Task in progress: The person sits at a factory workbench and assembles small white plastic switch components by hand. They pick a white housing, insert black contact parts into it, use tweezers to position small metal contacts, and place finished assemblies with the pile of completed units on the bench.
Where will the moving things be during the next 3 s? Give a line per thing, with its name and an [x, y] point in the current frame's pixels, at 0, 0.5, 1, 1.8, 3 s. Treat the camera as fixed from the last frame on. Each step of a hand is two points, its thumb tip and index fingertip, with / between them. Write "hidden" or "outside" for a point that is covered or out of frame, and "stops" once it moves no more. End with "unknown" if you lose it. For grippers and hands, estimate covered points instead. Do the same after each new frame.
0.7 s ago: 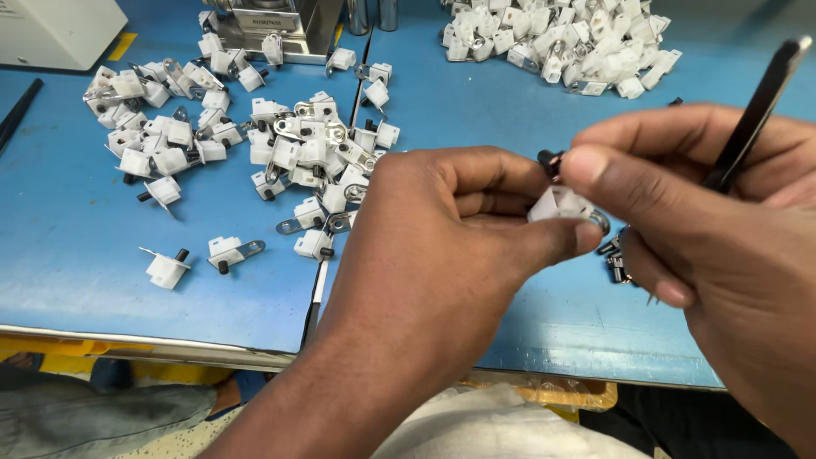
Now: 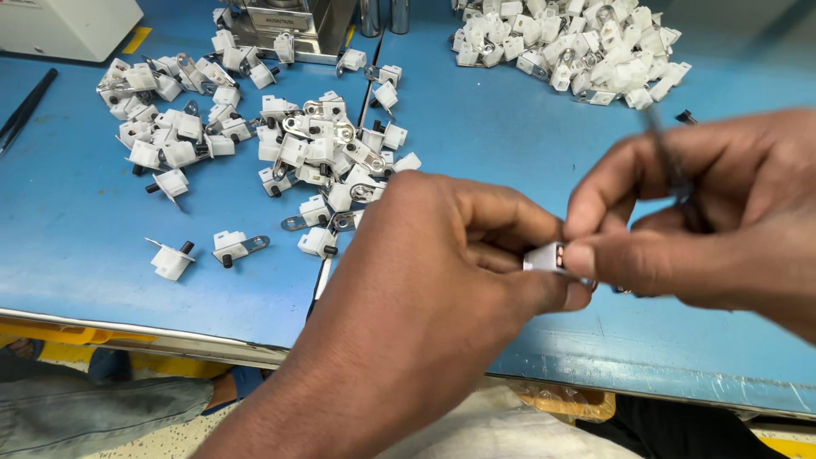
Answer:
white plastic switch housing with metal tab: [546, 259] [570, 237] [557, 213] [355, 130] hidden
black tweezers: [675, 176] [713, 128] [584, 180] [564, 32] [705, 218]
small black contact part: [561, 256] [575, 234] hidden hidden hidden
white plastic switch housing with metal tab: hidden hidden hidden [508, 59] [566, 269]
left hand: [578, 293]/[569, 268] [597, 266]/[579, 250] [578, 221]/[579, 202] [349, 135]/[341, 128] [569, 298]/[547, 270]
right hand: [578, 245]/[597, 226] [801, 22]/[733, 32] [637, 60]/[589, 75] [520, 64]/[531, 75] [624, 244]/[628, 249]

